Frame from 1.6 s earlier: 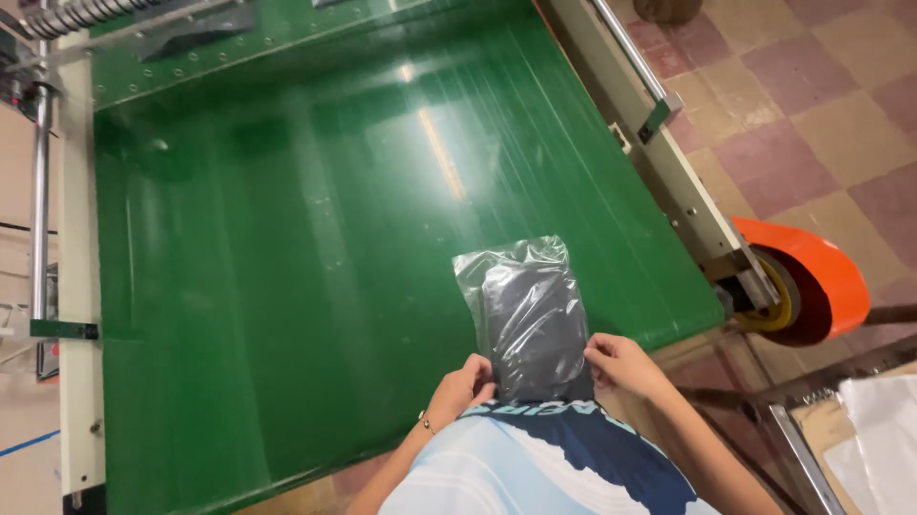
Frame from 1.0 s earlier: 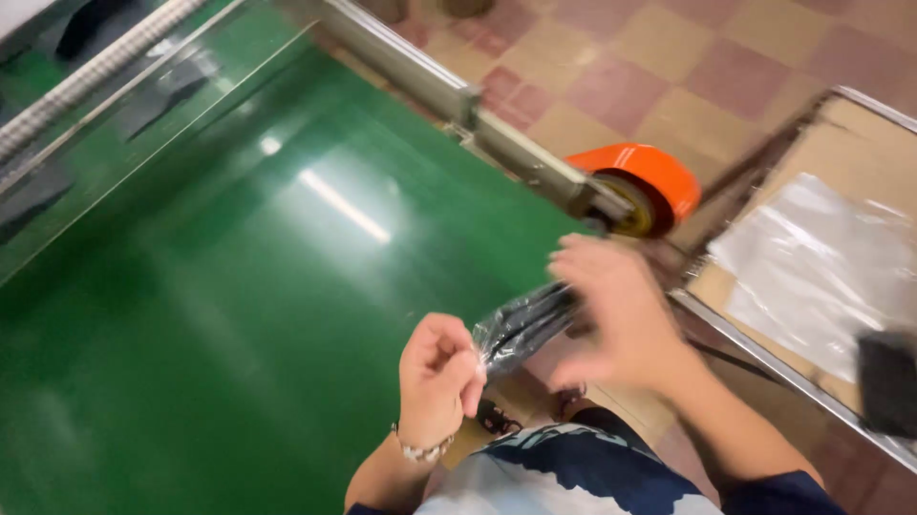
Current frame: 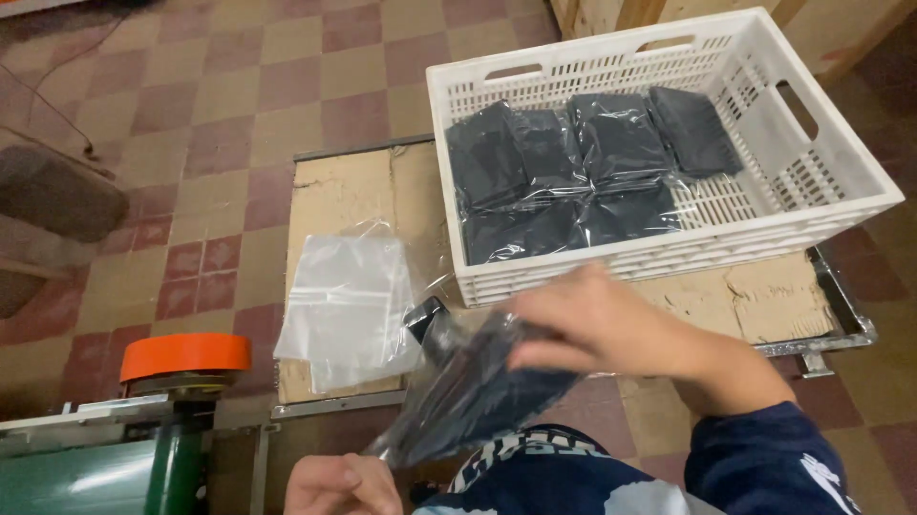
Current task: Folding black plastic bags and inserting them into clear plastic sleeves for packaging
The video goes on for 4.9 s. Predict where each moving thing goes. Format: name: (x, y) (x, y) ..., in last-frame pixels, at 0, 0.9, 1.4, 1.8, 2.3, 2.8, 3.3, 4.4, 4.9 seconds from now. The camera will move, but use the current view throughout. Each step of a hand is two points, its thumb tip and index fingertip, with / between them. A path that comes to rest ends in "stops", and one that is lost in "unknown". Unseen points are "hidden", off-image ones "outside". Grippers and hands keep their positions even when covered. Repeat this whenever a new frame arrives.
folded black bag in clear sleeve: (480, 389) (541, 157) hidden hidden hidden hidden hidden hidden hidden
left hand: outside/(358, 476) outside outside (244, 512)/(250, 512) (353, 284)/(353, 272) (363, 267)/(360, 263) (330, 275)/(328, 272) (376, 282)/(377, 284) (349, 316)/(351, 314)
right hand: (507, 364)/(499, 331) (562, 193)/(564, 169) (377, 293)/(365, 268) (355, 341)/(357, 307) (394, 273)/(395, 257) (380, 264)/(377, 260) (355, 263)/(358, 265) (395, 274)/(391, 263) (394, 265)/(389, 257)

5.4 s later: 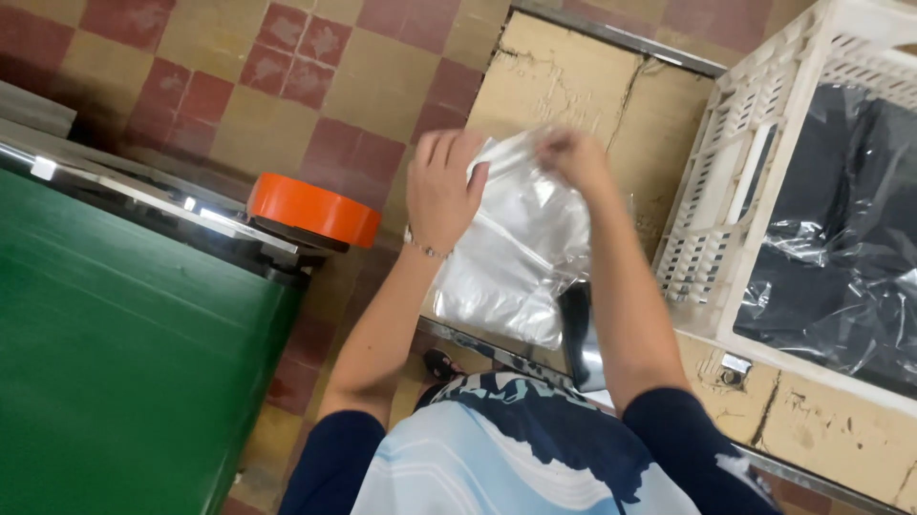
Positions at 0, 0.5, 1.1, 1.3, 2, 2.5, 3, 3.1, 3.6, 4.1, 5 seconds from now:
clear plastic sleeve: (530, 200) (585, 116) stops
left hand: (487, 170)/(482, 152) (496, 270)/(488, 258) (538, 201)/(530, 202) (524, 201)/(512, 204) (582, 227)/(563, 206) (562, 215)/(554, 211) (560, 217)/(563, 204) (560, 215)/(565, 203) (565, 210)/(561, 212) (562, 221)/(538, 204) (539, 216)/(530, 205)
right hand: (540, 160)/(537, 151) (632, 85)/(652, 59) (525, 248)/(547, 220) (523, 251)/(549, 218) (532, 265)/(535, 226) (526, 269)/(540, 237) (524, 268)/(542, 227) (525, 267)/(543, 230) (566, 223)/(581, 210) (558, 215)/(558, 218) (555, 213)/(558, 217)

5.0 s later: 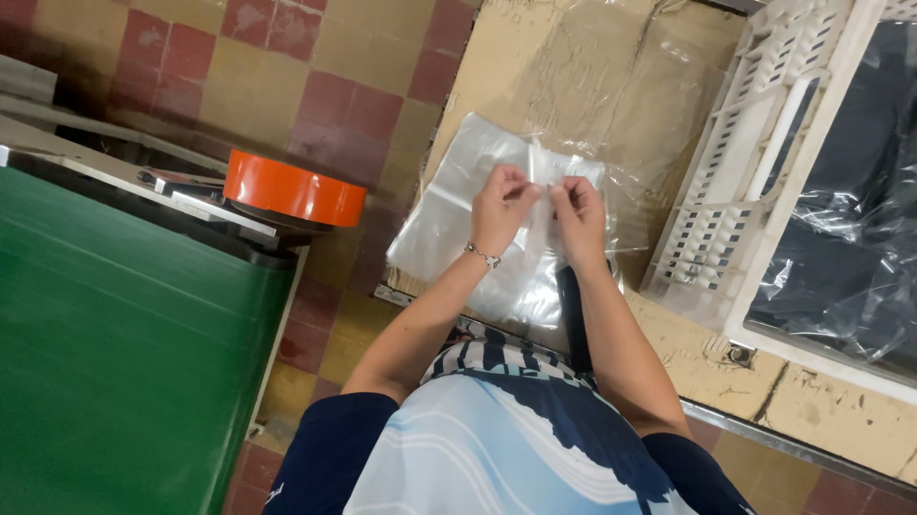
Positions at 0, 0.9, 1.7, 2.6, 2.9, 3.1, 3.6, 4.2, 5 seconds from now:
left hand: (533, 191)/(523, 179) (537, 190)/(537, 185) (537, 193)/(538, 192) (539, 195)/(540, 191) (536, 194)/(538, 190) (544, 197)/(542, 192) (540, 200)/(539, 193) (540, 201)/(542, 194) (547, 204)/(535, 194)

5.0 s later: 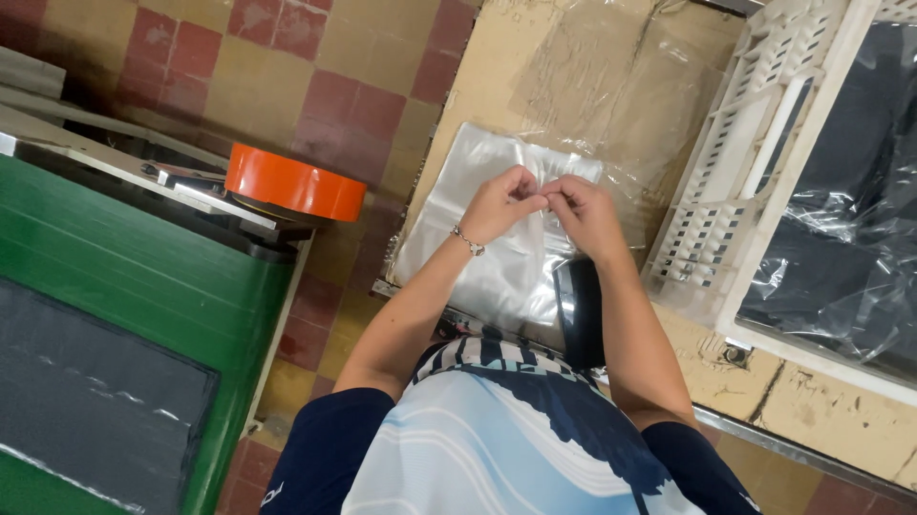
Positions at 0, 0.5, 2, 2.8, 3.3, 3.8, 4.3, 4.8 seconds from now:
left hand: (546, 202)/(534, 193) (536, 195)/(544, 188) (491, 207)/(482, 171) (518, 201)/(515, 206) (517, 210)/(519, 194) (520, 209)/(524, 218) (518, 207)/(518, 215) (523, 206)/(527, 201)
right hand: (549, 193)/(539, 194) (558, 198)/(556, 178) (485, 222)/(495, 211) (522, 191)/(525, 196) (535, 189)/(538, 193) (535, 194)/(537, 199) (523, 212)/(527, 210) (529, 205)/(537, 201)

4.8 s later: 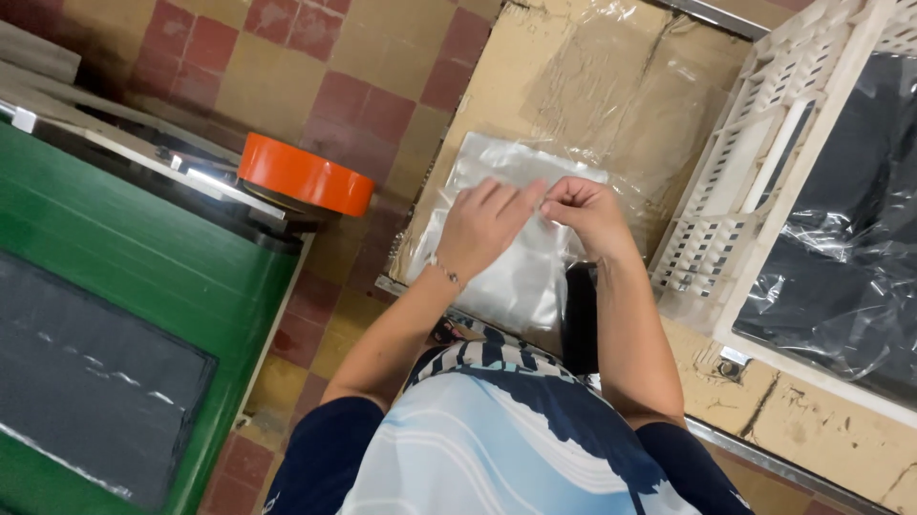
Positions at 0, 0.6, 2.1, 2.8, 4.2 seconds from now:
black plastic bag: (77, 376) (77, 376) outside outside outside
left hand: (533, 203)/(537, 199) (545, 186)/(547, 181) (211, 456)/(168, 452) outside (31, 410)/(25, 418)
right hand: (537, 206)/(544, 203) (571, 178)/(576, 163) (189, 362)/(205, 313) (129, 365)/(155, 375) (35, 321)/outside

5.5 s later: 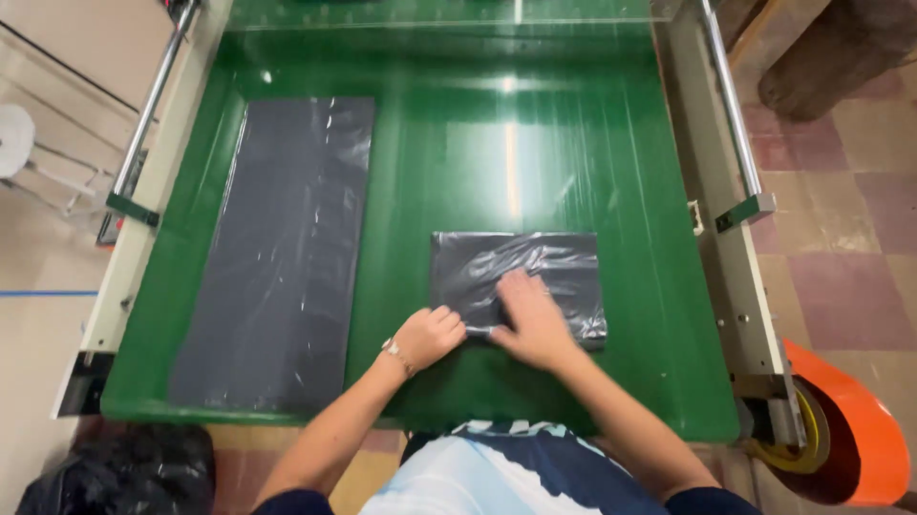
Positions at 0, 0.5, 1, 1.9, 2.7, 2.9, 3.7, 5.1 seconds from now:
black plastic bag: (517, 286) (557, 311) (571, 310) (558, 311) stops
black plastic bag: (284, 250) (284, 250) (284, 250) (283, 232) (314, 233) (339, 228) (339, 243) (318, 277)
left hand: (471, 338)/(461, 329) (497, 263)/(501, 291) (517, 289)/(496, 270) (297, 371)/(284, 361) (220, 254)/(227, 241) (260, 218)/(264, 213) (254, 228)/(245, 223) (263, 341)/(257, 328)
right hand: (498, 334)/(506, 281) (582, 356)/(575, 353) (619, 357)/(635, 347) (302, 374)/(308, 343) (368, 270)/(373, 258) (379, 209)/(392, 197) (346, 158)/(349, 147) (296, 327)/(279, 286)

